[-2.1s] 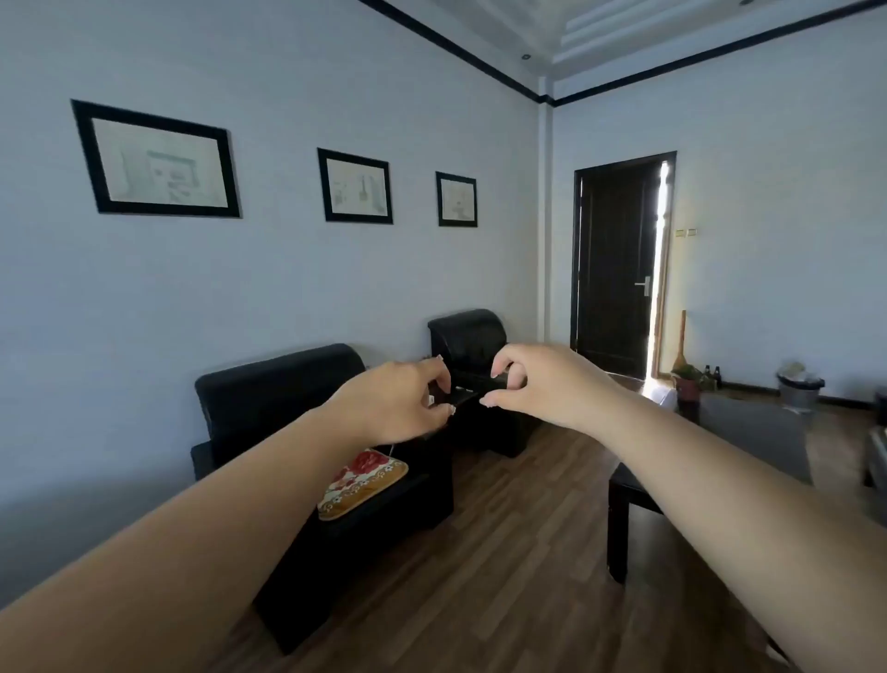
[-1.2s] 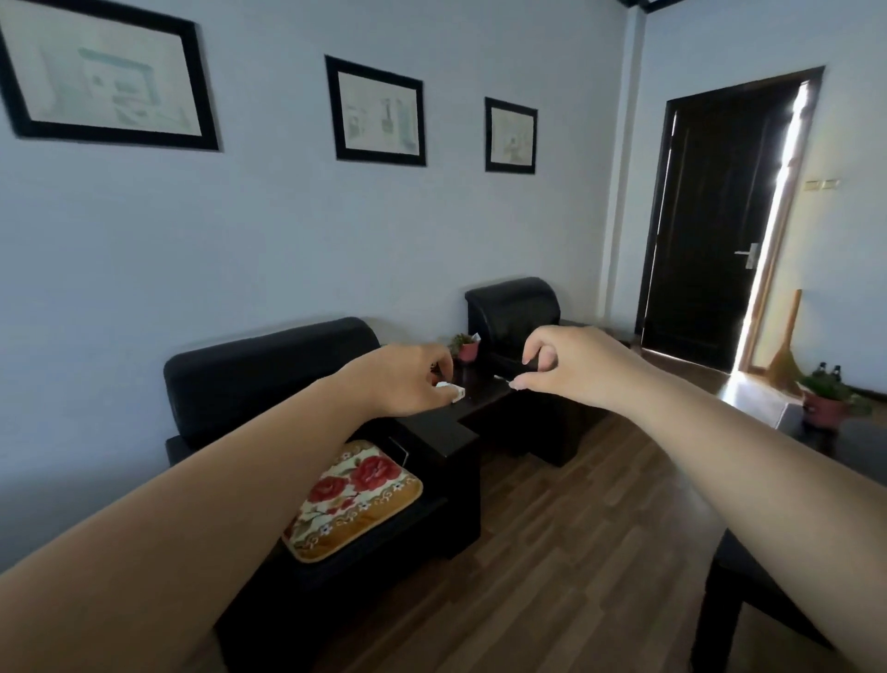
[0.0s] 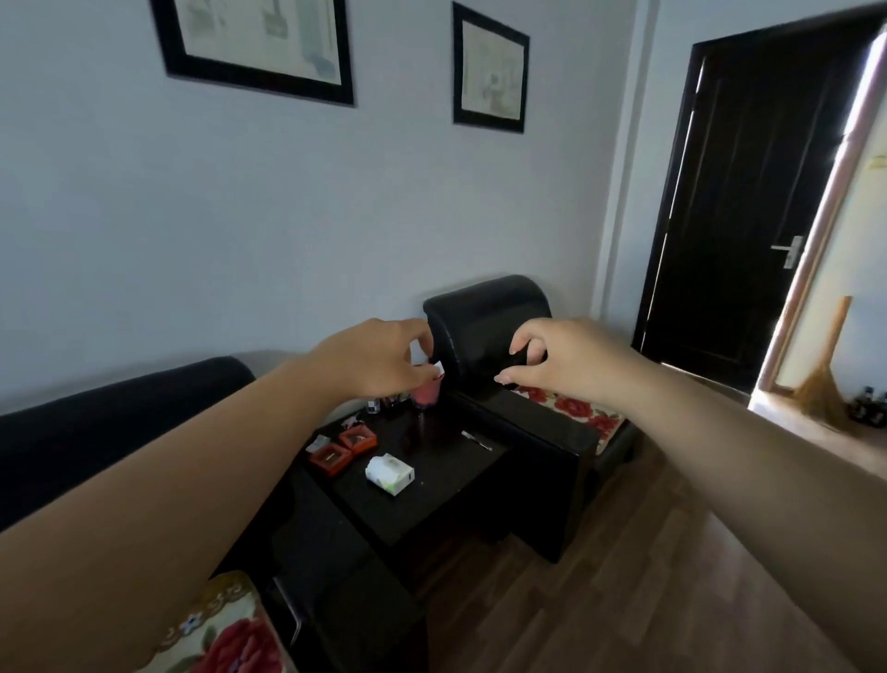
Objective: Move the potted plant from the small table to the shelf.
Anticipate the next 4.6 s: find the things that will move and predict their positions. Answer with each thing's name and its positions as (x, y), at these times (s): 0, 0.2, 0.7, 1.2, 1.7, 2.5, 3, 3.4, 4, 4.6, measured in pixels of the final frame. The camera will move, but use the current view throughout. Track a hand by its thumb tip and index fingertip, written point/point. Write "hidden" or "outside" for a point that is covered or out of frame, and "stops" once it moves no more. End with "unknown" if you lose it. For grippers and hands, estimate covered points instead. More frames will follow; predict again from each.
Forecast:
pink pot with green plant: (425, 391) (425, 391) (425, 391) (425, 391) (425, 391) (425, 391) (424, 383) (422, 383) (422, 301) (455, 149)
left hand: (441, 367)/(431, 353) (449, 334)/(438, 331) (454, 274)/(447, 274) (453, 268)/(446, 270) (442, 312)/(437, 316) (432, 399)/(428, 403) (428, 388)/(411, 383) (424, 384)/(412, 383) (427, 298)/(404, 296) (454, 143)/(433, 142)
right hand: (488, 371)/(503, 348) (483, 339)/(494, 326) (465, 276)/(471, 267) (464, 266)/(465, 263) (446, 306)/(448, 307) (433, 390)/(443, 396) (428, 389)/(431, 382) (427, 387)/(432, 375) (426, 301)/(428, 298) (461, 145)/(465, 147)

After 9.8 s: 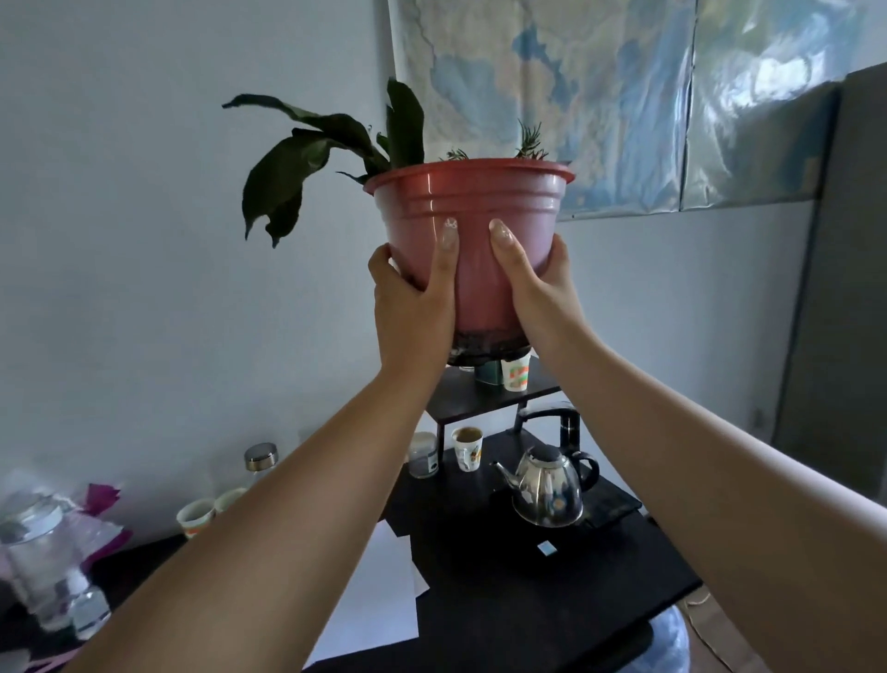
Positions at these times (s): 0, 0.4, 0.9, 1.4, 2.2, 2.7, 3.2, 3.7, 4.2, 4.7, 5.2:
pink pot with green plant: (471, 240) (462, 260) (472, 268) (447, 314) (448, 346) stops
white handwritten card: hidden hidden (502, 234) (469, 290) (468, 325) (469, 330) (469, 330) (461, 335) (453, 337) (444, 338) (435, 340)
left hand: (447, 225)/(411, 236) (449, 251)/(417, 257) (465, 263)/(431, 268) (441, 323)/(410, 322) (447, 356)/(422, 353) (431, 366)/(413, 370) (445, 364)/(419, 365) (442, 372)/(415, 367) (443, 372)/(419, 369) (448, 366)/(424, 366) (435, 361)/(414, 365)
right hand: (490, 221)/(510, 224) (473, 254)/(488, 251) (475, 264)/(475, 262) (447, 324)/(454, 310) (448, 366)/(460, 345) (453, 367)/(465, 351) (451, 369)/(461, 353) (450, 363)/(459, 349) (449, 356)/(452, 348) (451, 354)/(452, 348) (456, 357)/(460, 354)

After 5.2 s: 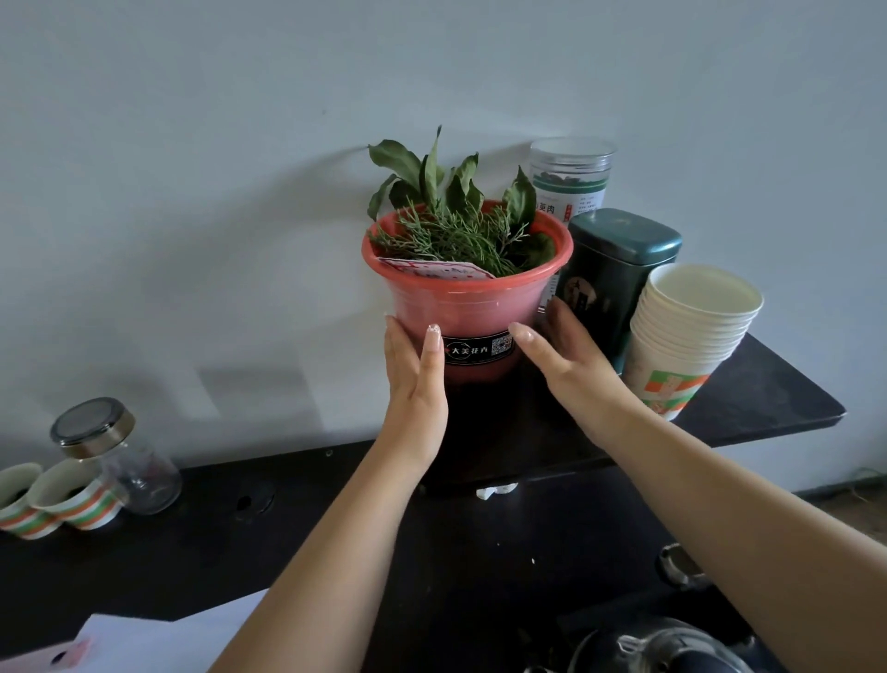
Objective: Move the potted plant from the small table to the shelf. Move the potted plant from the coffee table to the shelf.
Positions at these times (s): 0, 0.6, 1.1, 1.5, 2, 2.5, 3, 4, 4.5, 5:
white handwritten card: (437, 269) (440, 277) (445, 274) (445, 274) (468, 233) (468, 239) (474, 245) stops
left hand: (438, 321)/(399, 302) (439, 338)/(394, 310) (428, 327)/(361, 297) (415, 255)/(413, 237) (410, 215)/(410, 230) (414, 206)/(415, 225) (441, 229)/(437, 248) (444, 333)/(430, 259) outside/(495, 549) unknown
right hand: (503, 323)/(524, 286) (499, 327)/(498, 299) (517, 328)/(515, 305) (472, 285)/(481, 230) (485, 196)/(491, 227) (501, 219)/(500, 223) (497, 221)/(505, 224) (458, 373)/(448, 292) outside/(504, 591) unknown

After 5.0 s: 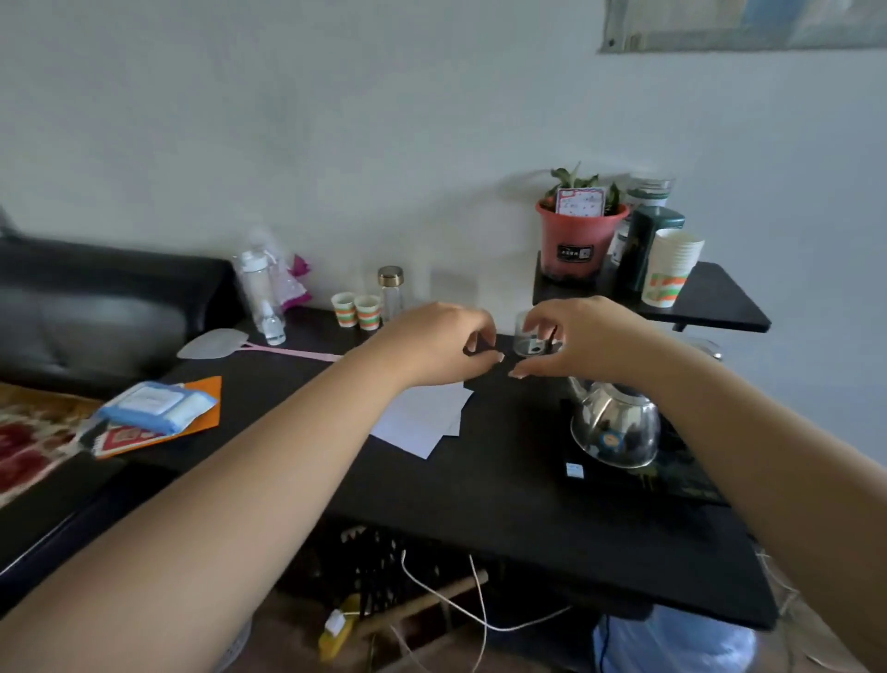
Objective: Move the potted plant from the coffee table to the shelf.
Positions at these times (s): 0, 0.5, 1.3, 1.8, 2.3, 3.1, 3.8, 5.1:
left hand: (500, 350)/(491, 339) outside unknown
right hand: (502, 371)/(514, 327) outside unknown

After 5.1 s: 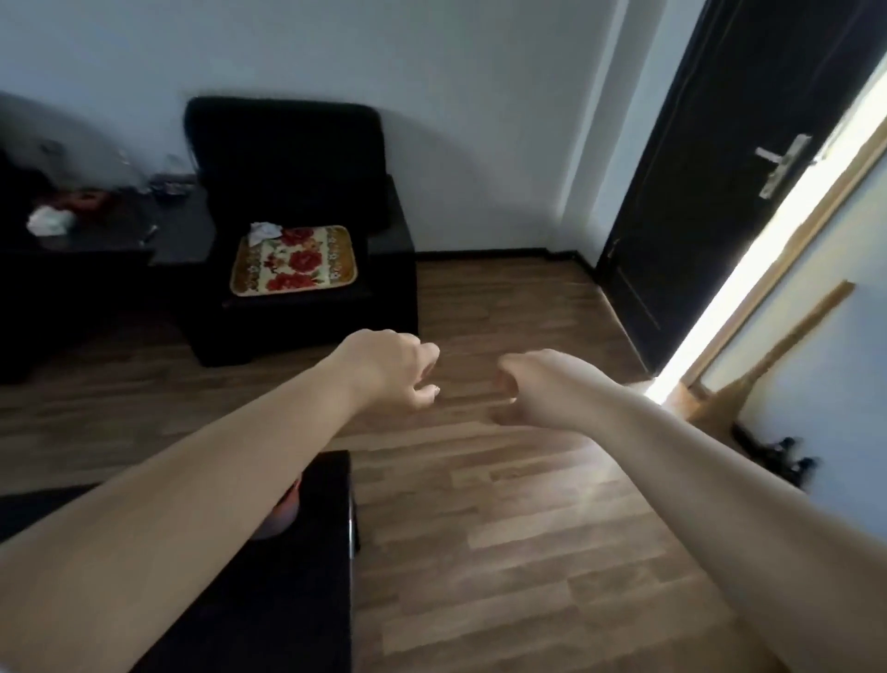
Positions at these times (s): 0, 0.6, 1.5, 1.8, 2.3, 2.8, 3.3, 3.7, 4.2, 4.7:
pink pot with bushy green plant: (280, 508) (280, 508) (280, 508) (280, 508) (263, 493) (254, 415) (201, 354) hidden hidden hidden
left hand: (443, 380)/(424, 368) (280, 435)/(257, 450) (298, 540)/(277, 554) (279, 519)/(236, 532) (285, 509)/(221, 521) (281, 429)/(210, 453) (253, 355)/(114, 450) unknown
right hand: (471, 410)/(488, 382) (311, 420)/(298, 395) (322, 517)/(307, 492) (293, 511)/(282, 472) (283, 509)/(260, 473) (276, 433)/(255, 396) (245, 379)/(172, 321) outside unknown

